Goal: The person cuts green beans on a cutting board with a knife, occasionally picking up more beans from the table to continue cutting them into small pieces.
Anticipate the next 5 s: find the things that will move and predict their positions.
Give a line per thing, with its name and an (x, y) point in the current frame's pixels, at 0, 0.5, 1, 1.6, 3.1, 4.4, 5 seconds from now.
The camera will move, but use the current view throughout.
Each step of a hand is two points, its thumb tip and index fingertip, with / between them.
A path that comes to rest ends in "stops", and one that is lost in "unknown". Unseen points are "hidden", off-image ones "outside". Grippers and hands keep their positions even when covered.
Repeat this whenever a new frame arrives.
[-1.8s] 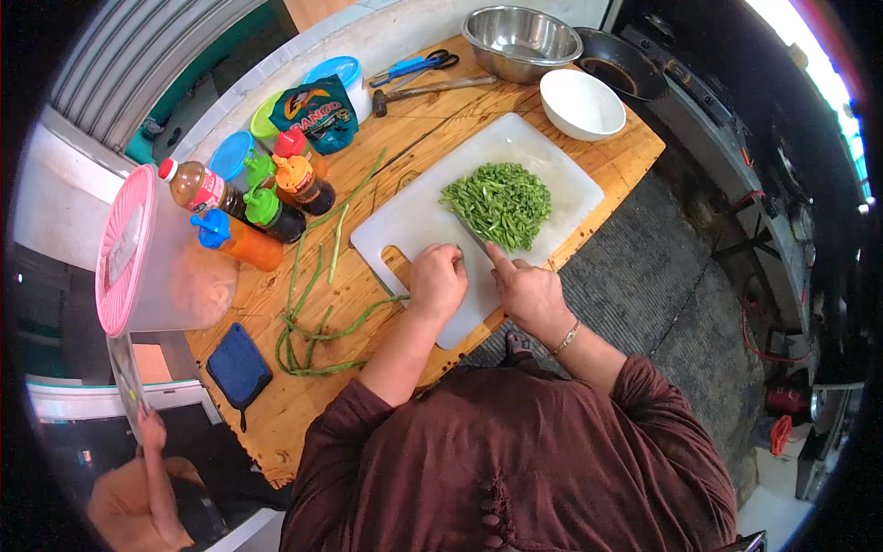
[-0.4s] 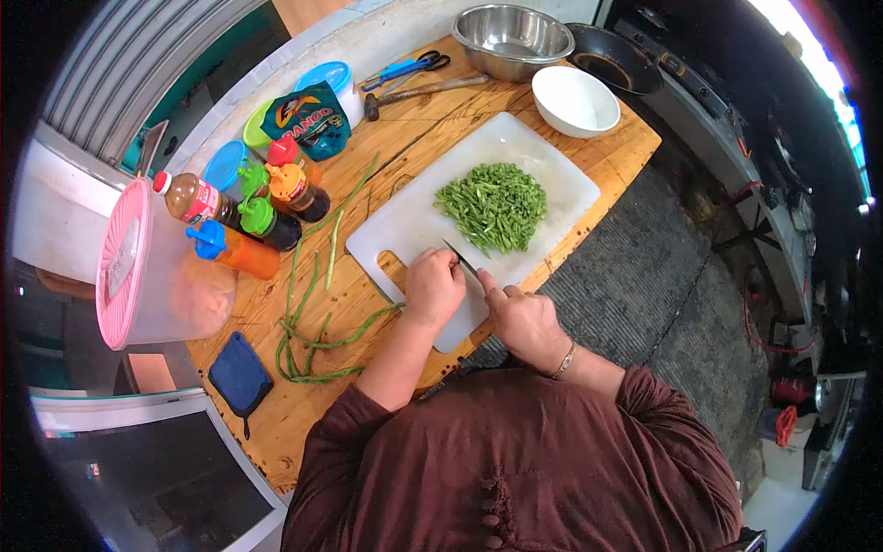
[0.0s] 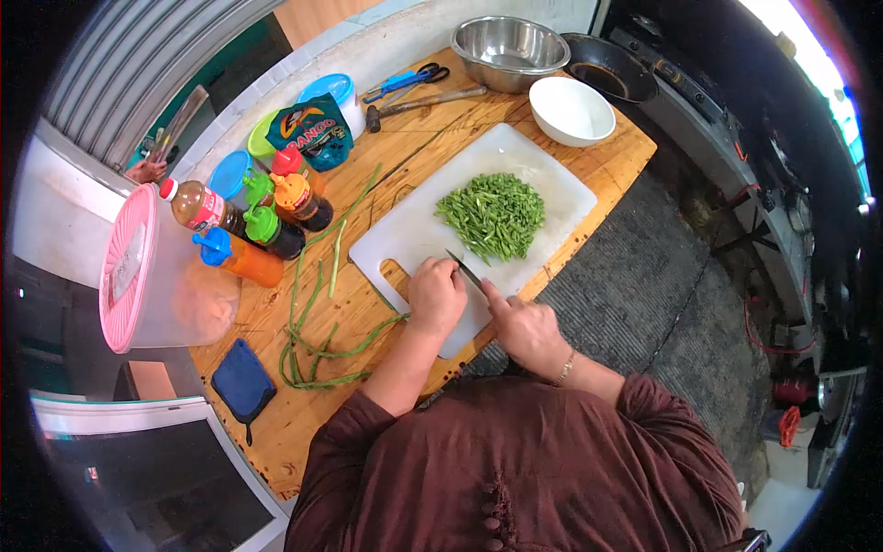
small kitchen knife with wooden handle: (475, 279) (485, 271) (483, 263) (487, 260) (487, 255) (484, 268) (491, 272)
long green bean: (363, 344) (362, 376) (383, 382) (420, 373) hidden (496, 321) (492, 301)
right hand: (501, 317)/(489, 281) (506, 307)/(499, 272) (512, 306)/(497, 266) (526, 296)/(506, 259) (525, 283)/(502, 251) (518, 295)/(498, 266) (528, 297)/(503, 267)

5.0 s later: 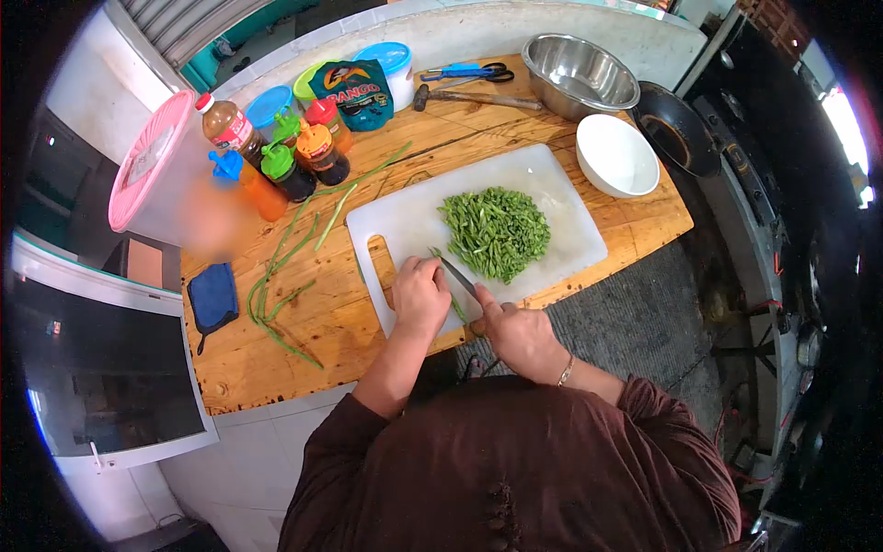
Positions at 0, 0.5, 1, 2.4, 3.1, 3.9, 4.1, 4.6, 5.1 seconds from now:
small kitchen knife with wooden handle: (468, 286) (465, 280) (446, 261) (472, 274) (461, 265) (466, 269) (464, 271) (480, 275) (459, 258)
long green bean: (459, 313) (459, 342) (466, 346) (483, 340) hidden hidden hidden (483, 336) (482, 334)
left hand: (438, 273)/(438, 260) (436, 278)/(440, 268) (449, 287)/(450, 282) (458, 282)/(461, 272) (460, 278)/(460, 271) (457, 271)/(456, 265) (454, 278)/(454, 272) (454, 278)/(456, 265) (457, 282)/(460, 273)
right hand: (494, 323)/(481, 284) (493, 315)/(478, 278) (471, 305)/(462, 263) (489, 311)/(481, 269) (487, 308)/(477, 268) (483, 316)/(477, 274) (484, 313)/(475, 272) (497, 312)/(493, 277) (482, 304)/(474, 261)

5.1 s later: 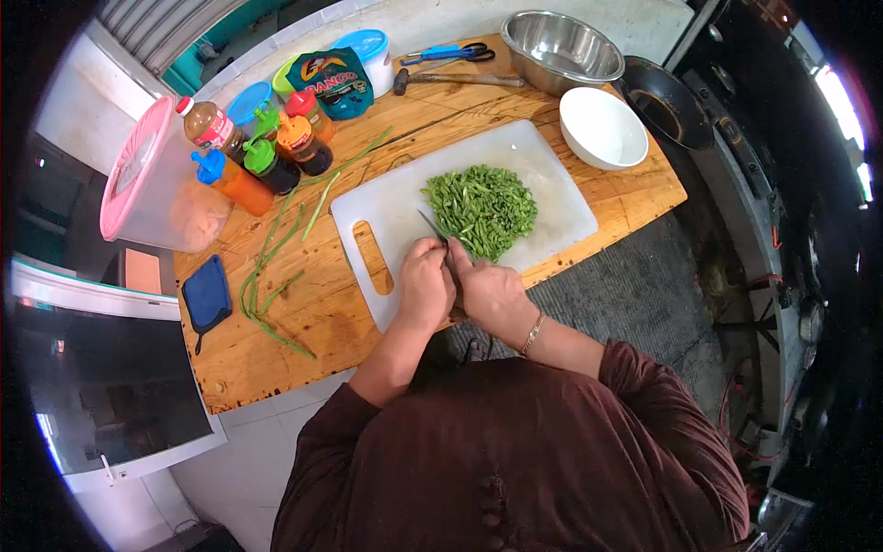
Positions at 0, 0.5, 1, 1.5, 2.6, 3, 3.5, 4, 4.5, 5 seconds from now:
small kitchen knife with wooden handle: (443, 239) (472, 259) (460, 259) (472, 269) (461, 266) (454, 265) (455, 269) (455, 247) (459, 279) (460, 283)
long green bean: (472, 314) (472, 312) (462, 307) (465, 305) (460, 297) (462, 299) (448, 323) (469, 319) stops
left hand: (443, 263)/(446, 253) (442, 262)/(440, 252) (439, 256)/(437, 250) (431, 251)/(432, 246) (431, 253)/(431, 251) (429, 255)/(427, 252) (429, 260)/(428, 257) (444, 271)/(443, 267) stops
right hand: (469, 284)/(459, 241) (495, 299)/(485, 261) (477, 301)/(470, 257) (499, 307)/(485, 268) (484, 305)/(477, 267) (480, 304)/(467, 263) (484, 311)/(467, 270) (471, 289)/(466, 245) (482, 314)/(470, 275) (489, 323)/(474, 281)

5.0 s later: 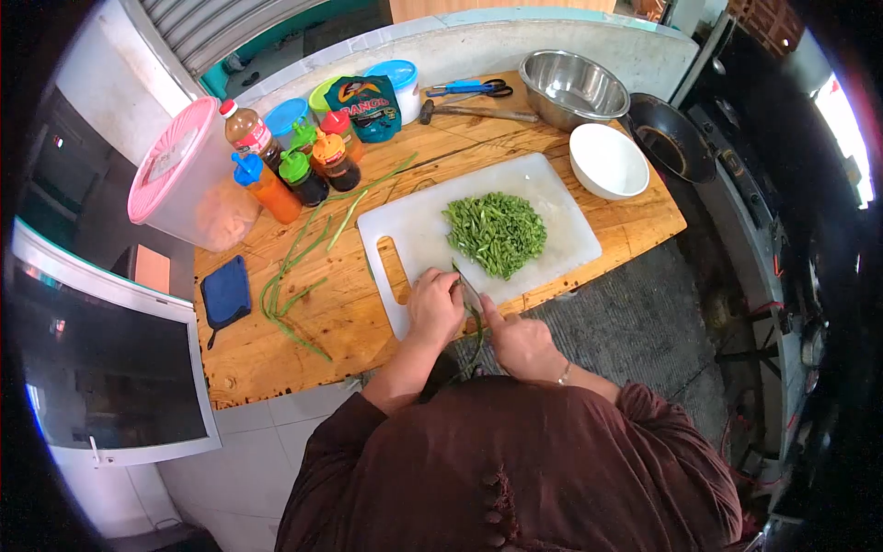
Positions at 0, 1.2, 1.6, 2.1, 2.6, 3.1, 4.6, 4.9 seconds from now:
small kitchen knife with wooden handle: (475, 297) (474, 286) (475, 284) (468, 274) (477, 284) (469, 277) (467, 277) (457, 261)
long green bean: (479, 328) (480, 335) (489, 333) (495, 352) (469, 327) (453, 329) hidden hidden
left hand: (457, 287)/(455, 279) (459, 275)/(457, 271) (456, 272)/(453, 272) (455, 269)/(453, 268) (450, 268)/(448, 258) (450, 272)/(450, 259) (456, 278)/(456, 266) (454, 275)/(455, 267)
right hand: (499, 335)/(487, 295) (494, 326)/(488, 289) (497, 322)/(489, 285) (489, 311)/(477, 272) (498, 325)/(489, 284) (484, 318)/(481, 277) (479, 319)/(480, 278) (475, 303)/(470, 262)

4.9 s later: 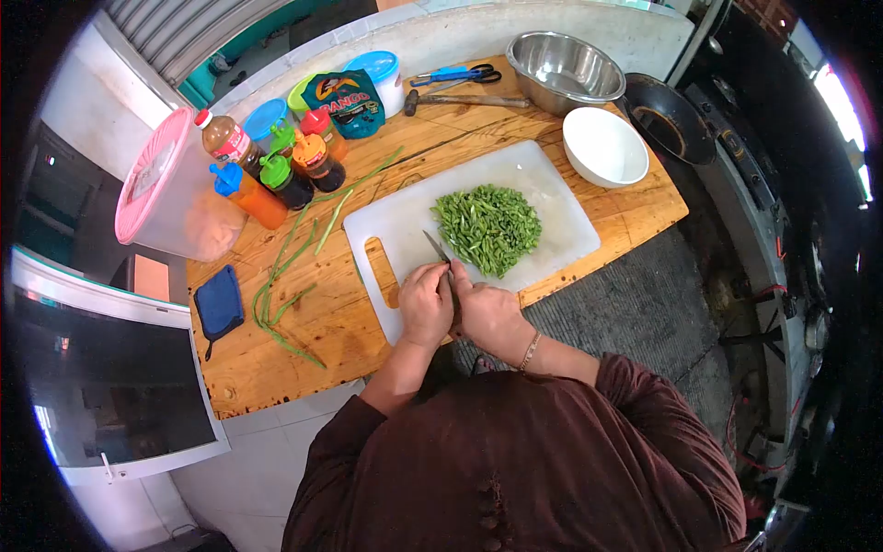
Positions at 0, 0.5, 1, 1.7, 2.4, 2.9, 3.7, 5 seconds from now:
small kitchen knife with wooden handle: (447, 261) (466, 274) (452, 266) (463, 286) (466, 283) (477, 281) (464, 300) (463, 295)
long green bean: hidden hidden hidden hidden hidden (432, 364) (458, 334) (456, 322)
right hand: (467, 304)/(460, 261) (485, 314)/(481, 273) (468, 312)/(467, 264) (483, 333)/(477, 288) (488, 322)/(478, 281) (486, 318)/(491, 282) (477, 349)/(478, 301) (478, 336)/(478, 298)

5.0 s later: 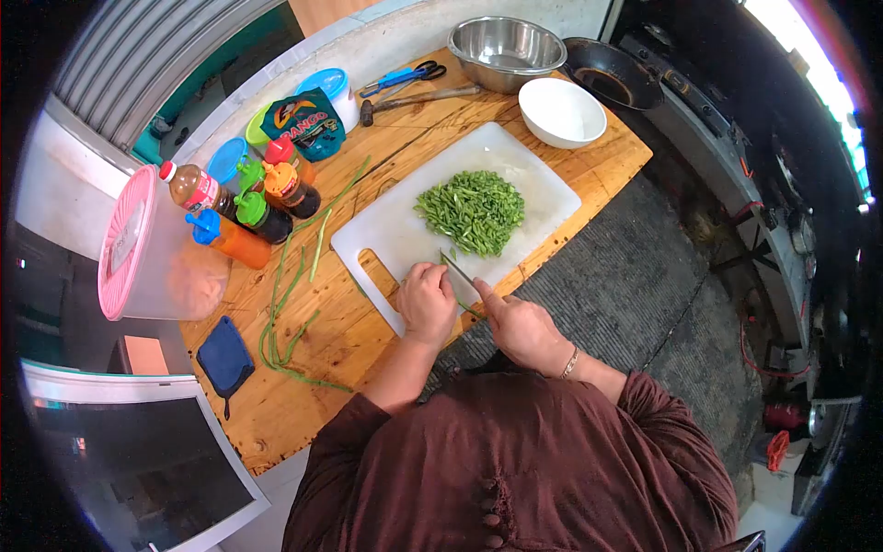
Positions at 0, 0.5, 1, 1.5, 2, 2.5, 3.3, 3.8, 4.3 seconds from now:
small kitchen knife with wooden handle: (469, 280) (473, 291) (467, 279) (471, 279) (460, 280) (465, 288) (473, 263) (453, 265) (459, 269)
long green bean: (468, 309) (468, 310) (468, 312) (461, 302) (462, 302) (464, 303) (461, 294) (459, 286) (461, 284)
right hand: (494, 315)/(483, 279) (499, 330)/(489, 293) (490, 313)/(479, 277) (493, 314)/(485, 278) (483, 317)/(473, 282) (490, 326)/(481, 289) (495, 299)/(489, 267) (475, 308)/(468, 265) (481, 315)/(473, 271)

